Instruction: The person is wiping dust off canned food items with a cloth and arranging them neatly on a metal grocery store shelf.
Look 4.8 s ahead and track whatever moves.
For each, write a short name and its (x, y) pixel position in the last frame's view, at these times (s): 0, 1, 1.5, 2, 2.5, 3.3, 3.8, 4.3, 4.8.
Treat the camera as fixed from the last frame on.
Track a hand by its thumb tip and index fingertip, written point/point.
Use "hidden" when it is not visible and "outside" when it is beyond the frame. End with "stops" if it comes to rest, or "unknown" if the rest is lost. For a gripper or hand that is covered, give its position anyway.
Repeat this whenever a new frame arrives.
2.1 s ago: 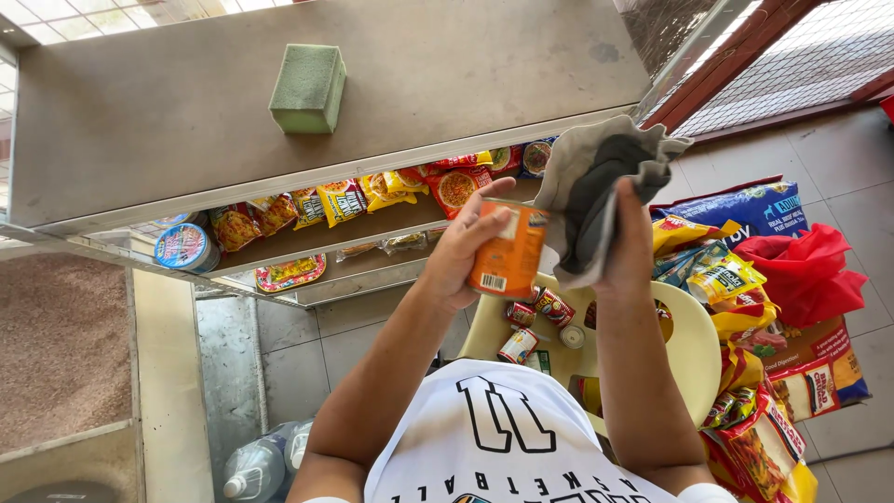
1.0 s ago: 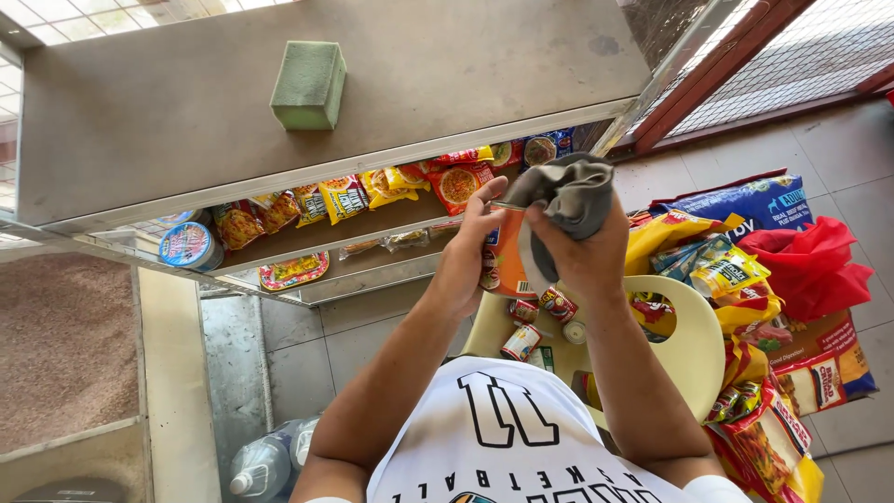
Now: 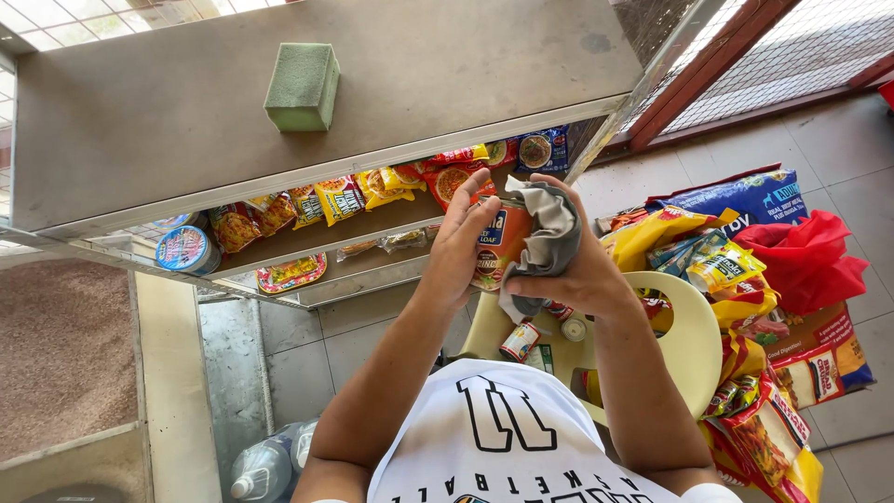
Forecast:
orange beef loaf can: (501, 246) (500, 248) (490, 229) (492, 232) (514, 247) (492, 249) (474, 246) (459, 229) (468, 245)
grey cleaning cloth: (545, 240) (586, 186) (546, 225) (522, 217) (565, 179) (528, 187) (499, 223) (561, 189) (503, 224)
left hand: (489, 203)/(485, 170) (503, 222)/(486, 178) (461, 185)/(466, 174) (487, 198)/(478, 174) (499, 207)/(496, 190) (472, 203)/(489, 190) (472, 201)/(489, 195) (418, 181)/(462, 192) (440, 178)/(481, 197)
right hand: (504, 299)/(533, 174) (559, 180)/(574, 187) (528, 280)/(526, 241) (477, 285)/(527, 167) (522, 181)/(555, 171) (494, 209)/(532, 178) (461, 279)/(506, 177) (609, 199)/(570, 175) (489, 254)/(508, 175)

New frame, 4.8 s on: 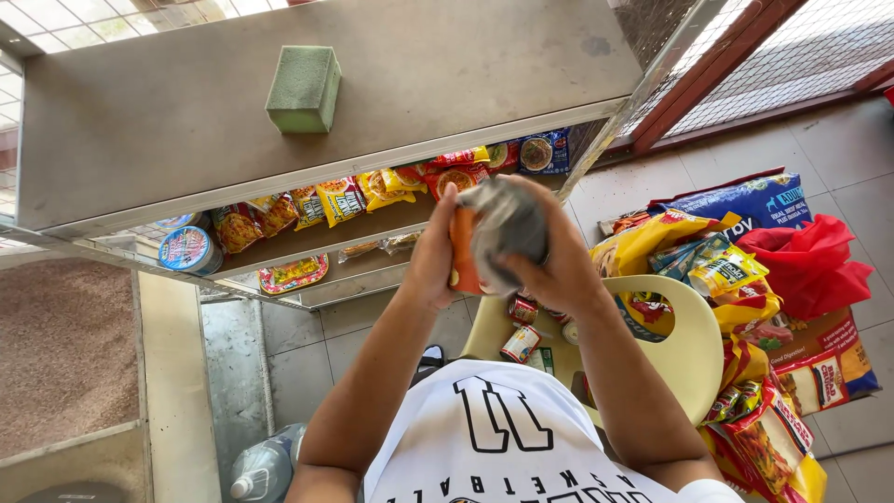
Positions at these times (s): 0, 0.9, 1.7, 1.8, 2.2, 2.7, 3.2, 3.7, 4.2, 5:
orange beef loaf can: (471, 249) (508, 248) (496, 247) (495, 250) (510, 264) (490, 247) (491, 261) (499, 257) (475, 241) (473, 264)
grey cleaning cloth: (506, 228) (600, 150) (523, 212) (524, 210) (577, 165) (545, 203) (522, 216) (545, 163) (559, 194) (500, 212)
left hand: (443, 181)/(484, 200) (481, 210)/(494, 186) (481, 211)/(480, 180) (484, 214)/(480, 181) (497, 230)/(496, 194) (456, 206)/(497, 209) (485, 223)/(496, 209) (472, 208)/(499, 216) (459, 212)/(477, 190) (466, 221)/(469, 194)
right hand: (492, 258)/(511, 179) (594, 162)/(609, 153) (480, 278)/(534, 173) (482, 265)/(535, 171) (539, 189)/(584, 161) (538, 260)/(549, 213) (483, 283)/(532, 176) (511, 195)/(561, 143) (550, 262)/(575, 187) (474, 275)/(517, 170)

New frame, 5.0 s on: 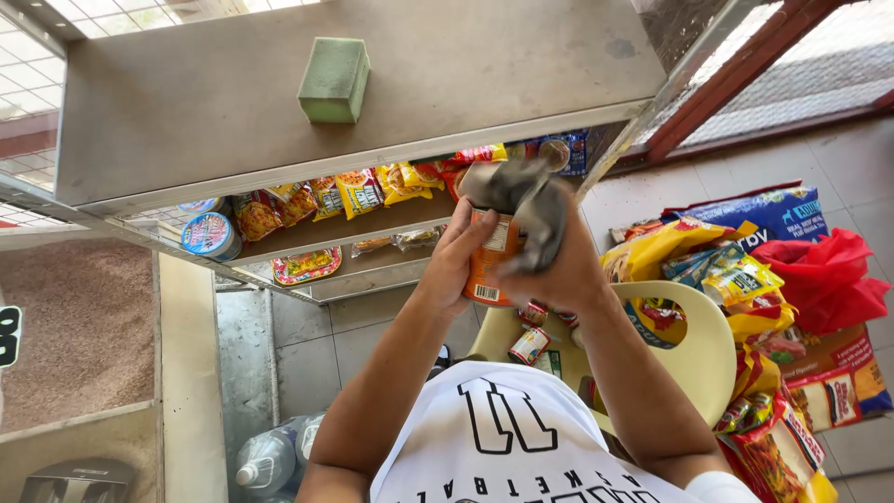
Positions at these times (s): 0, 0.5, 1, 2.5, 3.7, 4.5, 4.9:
orange beef loaf can: (494, 257) (481, 248) (491, 256) (503, 229) (512, 282) (499, 260) (492, 257)
grey cleaning cloth: (524, 207) (590, 182) (531, 228) (607, 207) (569, 179) (542, 199) (518, 222)
left hand: (490, 214)/(494, 189) (466, 214)/(478, 183) (474, 204)/(478, 182) (484, 198)/(514, 170) (514, 245)/(525, 198) (482, 203)/(492, 185) (486, 203)/(492, 179)
right hand: (496, 268)/(543, 167) (649, 184)/(603, 165) (495, 271)/(546, 177) (612, 252)/(629, 204) (560, 209)/(610, 142) (503, 250)/(563, 165) (486, 270)/(537, 171)

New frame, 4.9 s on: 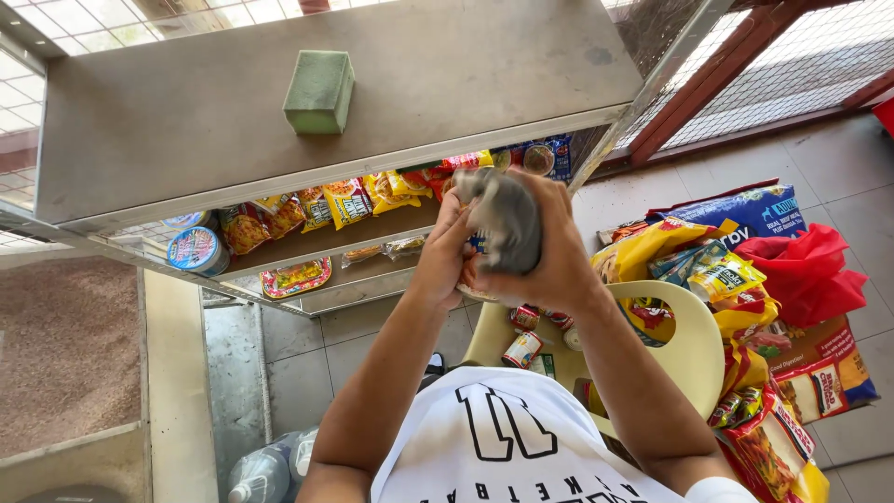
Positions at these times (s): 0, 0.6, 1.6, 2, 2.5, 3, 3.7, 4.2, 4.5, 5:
orange beef loaf can: (479, 256) (482, 235) (499, 249) (479, 234) (496, 237) (512, 252) (488, 237) (495, 245) (490, 246) (505, 257)
grey cleaning cloth: (503, 219) (573, 194) (522, 206) (583, 182) (527, 218) (556, 185) (588, 208) (534, 239) (523, 233) (553, 201)
left hand: (472, 202)/(477, 178) (447, 182)/(483, 177) (475, 196)/(488, 166) (442, 183)/(490, 175) (483, 181)/(495, 167) (500, 193)/(506, 173) (464, 179)/(499, 198) (473, 196)/(485, 188) (472, 202)/(486, 193) (499, 212)/(505, 189)
right hand: (473, 268)/(520, 169) (628, 202)/(599, 186) (487, 262)/(519, 161) (600, 169)/(574, 151) (485, 264)/(547, 164) (518, 221)/(554, 169) (644, 197)/(615, 194) (510, 286)/(549, 176) (497, 281)/(530, 178) (508, 240)/(541, 190)

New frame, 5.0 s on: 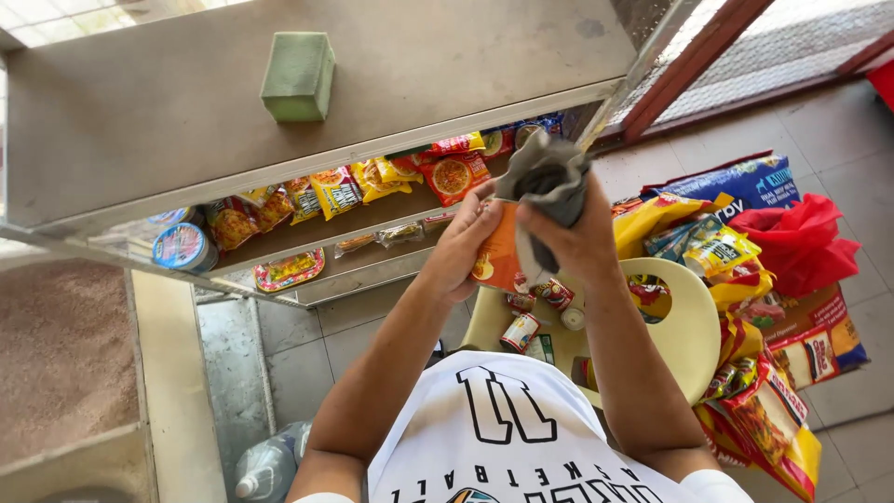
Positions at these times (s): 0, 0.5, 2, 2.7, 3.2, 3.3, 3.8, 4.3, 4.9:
orange beef loaf can: (500, 247) (538, 257) (511, 253) (492, 253) (488, 248) (484, 228) (511, 235) (533, 243) (554, 273)
grey cleaning cloth: (546, 189) (602, 237) (572, 242) (536, 239) (598, 217) (596, 228) (548, 222) (581, 227) (620, 207)
left hand: (492, 201)/(498, 178) (544, 208)/(563, 199) (525, 221)/(543, 197) (506, 210)/(528, 190) (495, 211)/(515, 197) (485, 189)/(511, 189) (516, 191)/(523, 163) (520, 208)/(529, 179) (545, 236)/(539, 198)
right hand: (502, 231)/(534, 177) (544, 255)/(617, 206) (527, 240)/(600, 205) (484, 246)/(561, 189) (618, 187)/(623, 183) (645, 200)/(621, 199) (511, 246)/(573, 165) (532, 257)/(574, 173) (573, 228)/(616, 167)

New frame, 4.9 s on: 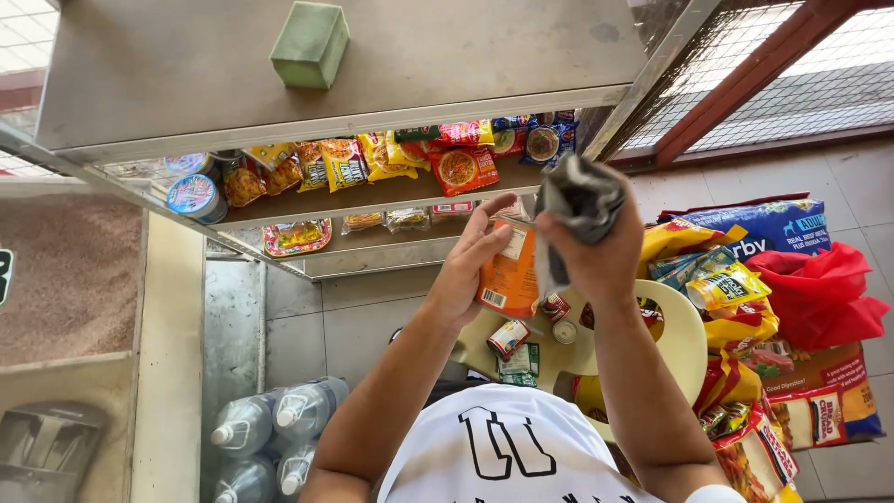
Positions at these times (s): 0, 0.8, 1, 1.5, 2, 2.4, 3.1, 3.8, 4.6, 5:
orange beef loaf can: (511, 267) (521, 268) (530, 278) (543, 278) (535, 253) (527, 238) (534, 240) (543, 249) (555, 253) (551, 249)
grey cleaning cloth: (576, 207) (554, 244) (572, 234) (620, 211) (572, 252) (570, 242) (585, 229) (594, 233) (602, 239) (607, 249)
left hand: (503, 228)/(508, 193) (495, 216)/(517, 189) (498, 219)/(532, 191) (573, 307)/(524, 197) (550, 281)/(549, 206) (544, 273)/(543, 200) (557, 266)/(559, 194) (565, 273)/(558, 207) (574, 282)/(576, 209) (575, 292)/(570, 214)
right hand: (527, 221)/(578, 168) (519, 264)/(571, 190) (532, 244)/(574, 191) (656, 183)/(639, 170) (597, 313)/(589, 266) (564, 290)/(533, 253) (565, 282)/(540, 238) (585, 268)/(556, 232) (585, 285)/(564, 252) (592, 288)/(564, 263)

